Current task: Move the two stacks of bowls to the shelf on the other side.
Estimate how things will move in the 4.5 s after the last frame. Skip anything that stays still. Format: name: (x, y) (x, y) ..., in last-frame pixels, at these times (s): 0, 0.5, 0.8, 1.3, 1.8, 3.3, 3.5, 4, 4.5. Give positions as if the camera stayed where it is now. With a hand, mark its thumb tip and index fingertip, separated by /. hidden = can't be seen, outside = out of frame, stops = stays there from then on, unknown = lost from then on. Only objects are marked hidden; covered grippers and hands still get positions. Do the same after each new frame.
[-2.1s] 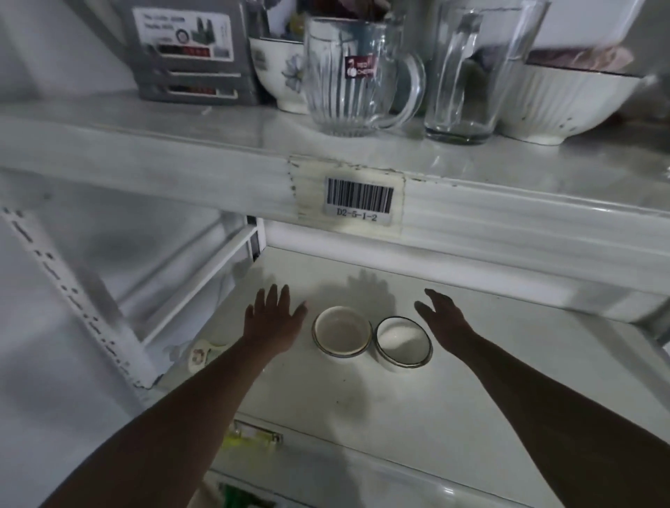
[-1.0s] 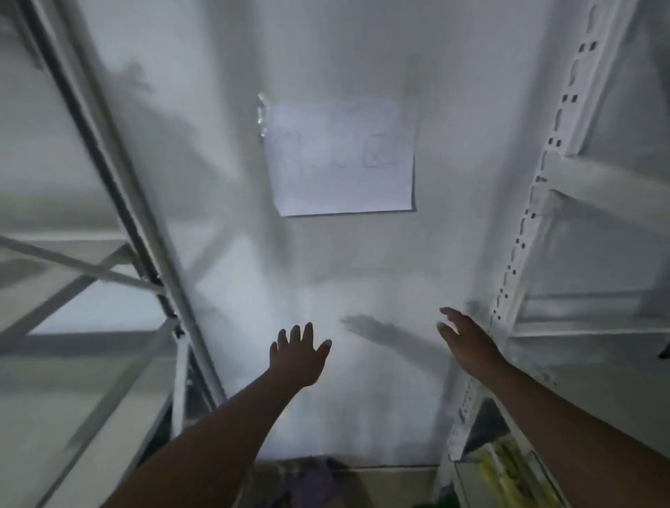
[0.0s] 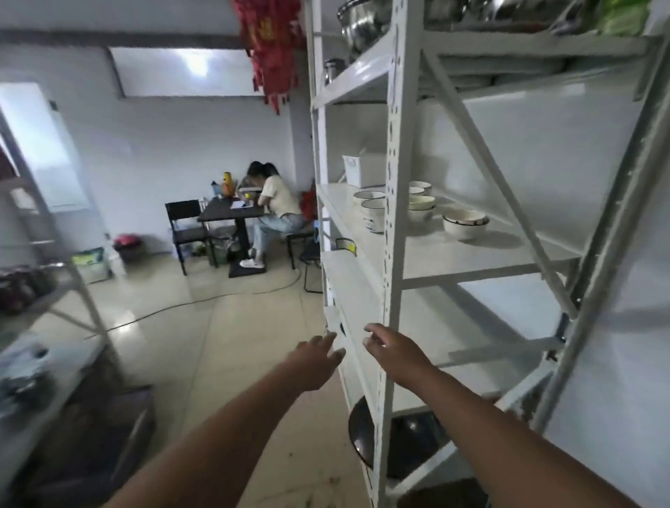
left hand: (341, 352)/(333, 333) (209, 334)/(194, 325) (193, 301)/(183, 293) (208, 274)/(199, 267) (230, 244)/(221, 240) (345, 187)/(351, 181) (360, 190)/(369, 185) (355, 206)/(377, 188) (359, 209)/(365, 198)
right hand: (364, 337)/(362, 327) (270, 319)/(274, 304) (248, 285)/(254, 273) (253, 262)/(260, 255) (262, 239)/(266, 233) (351, 171)/(361, 167) (369, 171)/(380, 168) (377, 179)/(395, 177) (367, 224)/(389, 206)

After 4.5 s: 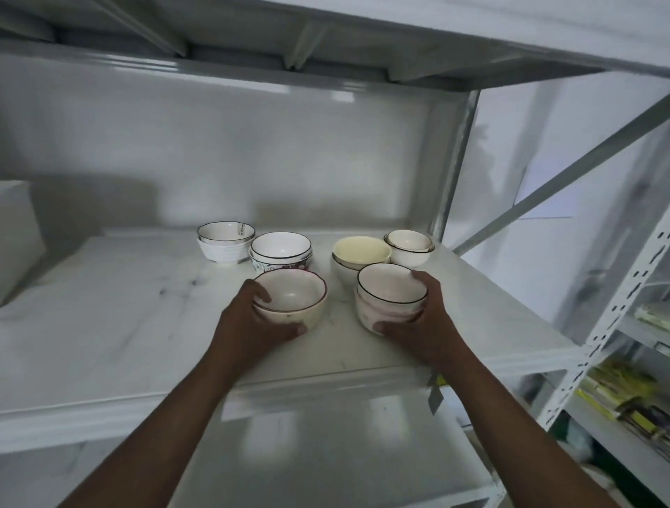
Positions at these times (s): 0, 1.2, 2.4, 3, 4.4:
cream bowl with red rim: (290, 297) (288, 301) (324, 277) (438, 296) outside
stack of pink-striped bowls with black rim: (390, 297) (388, 297) (418, 283) (556, 318) outside
left hand: (304, 329)/(266, 301) (298, 333)/(256, 319) (337, 309)/(296, 297) (452, 334)/(404, 310) outside
right hand: (377, 331)/(410, 276) (370, 326)/(410, 298) (394, 313)/(442, 287) (515, 346)/(595, 331) outside

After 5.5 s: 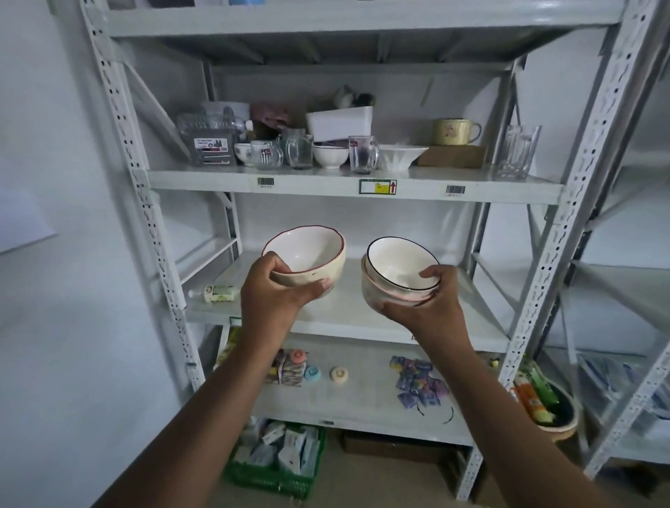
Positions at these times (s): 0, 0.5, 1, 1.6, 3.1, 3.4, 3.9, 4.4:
cream bowl with red rim: (305, 257) (315, 238) (308, 229) (335, 241) (349, 280) stops
stack of pink-striped bowls with black rim: (400, 274) (388, 221) (342, 210) (365, 208) (372, 242) stops
left hand: (329, 282)/(288, 283) (333, 253)/(301, 254) (319, 242)/(297, 242) (347, 252)/(331, 251) (361, 292)/(345, 283) (359, 283)/(342, 273) (355, 285)/(353, 280) (320, 268)/(309, 259)
right hand: (372, 301)/(420, 274) (366, 265)/(405, 247) (347, 254)/(379, 241) (368, 258)/(387, 246) (370, 293)/(387, 280) (374, 290)/(390, 273) (370, 283)/(384, 269) (357, 265)/(360, 255)

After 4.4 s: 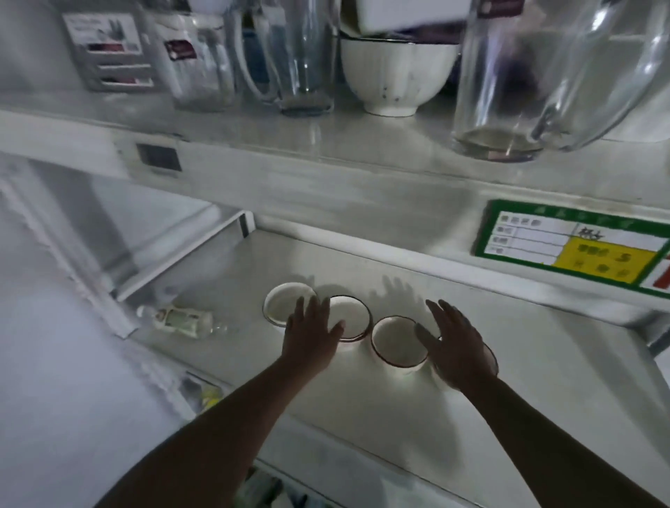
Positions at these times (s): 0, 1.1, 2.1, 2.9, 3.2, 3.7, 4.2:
left hand: (340, 322)/(325, 294) outside unknown
right hand: (417, 327)/(429, 301) outside unknown

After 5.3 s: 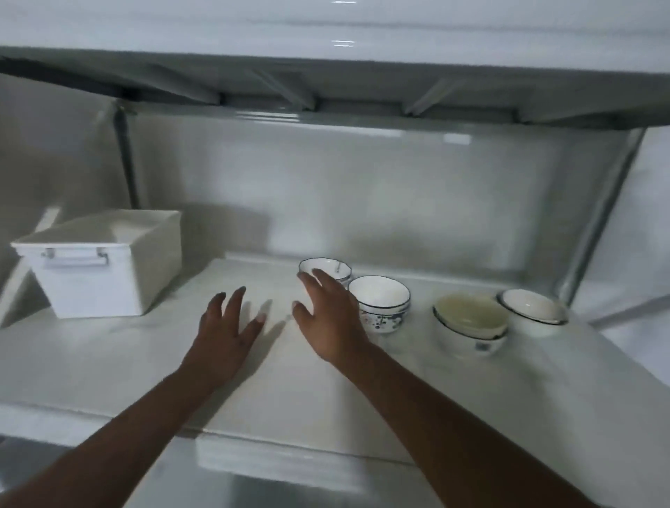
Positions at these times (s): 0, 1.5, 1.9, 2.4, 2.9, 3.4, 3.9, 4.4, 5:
stack of white ribbed bowls with wavy red rim: (327, 269) (319, 278) (312, 296) (313, 298) (314, 298) (303, 286) (329, 280) (464, 302) outside
stack of black floral-patterned bowls: (379, 303) (377, 303) (378, 303) (377, 302) (376, 299) (374, 299) (400, 306) (594, 375) hidden
left hand: (258, 316)/(240, 287) (318, 303)/(306, 293) (304, 322)/(293, 305) (322, 335)/(301, 275) (323, 328)/(293, 309) (315, 317)/(283, 305) (340, 312)/(302, 297) (481, 346)/(426, 318) outside
right hand: (295, 302)/(302, 272) (365, 330)/(396, 297) (367, 327)/(397, 295) (363, 331)/(395, 286) (361, 327)/(396, 315) (357, 326)/(395, 318) (379, 339)/(424, 330) (545, 408)/(646, 435) unknown

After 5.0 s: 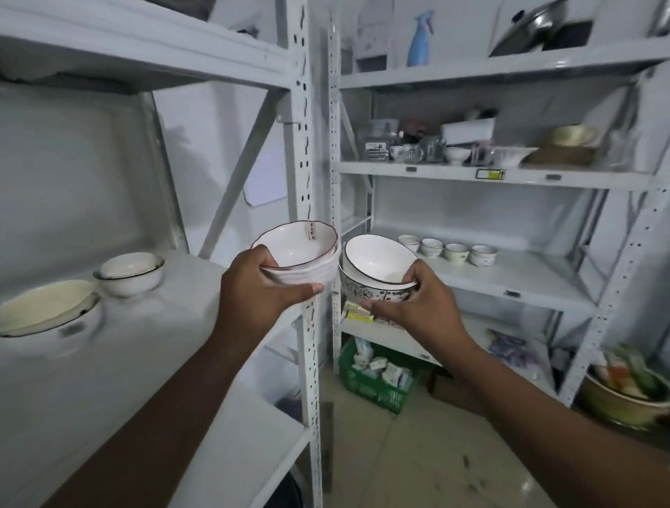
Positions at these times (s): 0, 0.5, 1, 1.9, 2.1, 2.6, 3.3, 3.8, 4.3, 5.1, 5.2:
stack of white ribbed bowls with wavy red rim: (298, 253) (409, 245) (418, 226) (441, 213) (439, 211) (417, 208) (410, 228) (406, 247) stops
stack of black floral-patterned bowls: (378, 271) (484, 274) (486, 256) (488, 234) (481, 230) (454, 224) (437, 240) (431, 253) stops
left hand: (321, 288)/(270, 282) (426, 274)/(389, 264) (434, 250)/(407, 241) (452, 229)/(435, 222) (449, 227)/(432, 219) (425, 221)/(412, 216) (417, 240)/(408, 231) (412, 255)/(401, 253) (411, 258)/(402, 244) stops
right hand: (363, 306)/(406, 291) (463, 302)/(506, 297) (466, 277)/(501, 276) (476, 249)/(499, 247) (471, 243)/(491, 242) (443, 234)/(460, 234) (427, 250)/(441, 246) (425, 264)/(436, 259) (425, 261)/(435, 255) stops

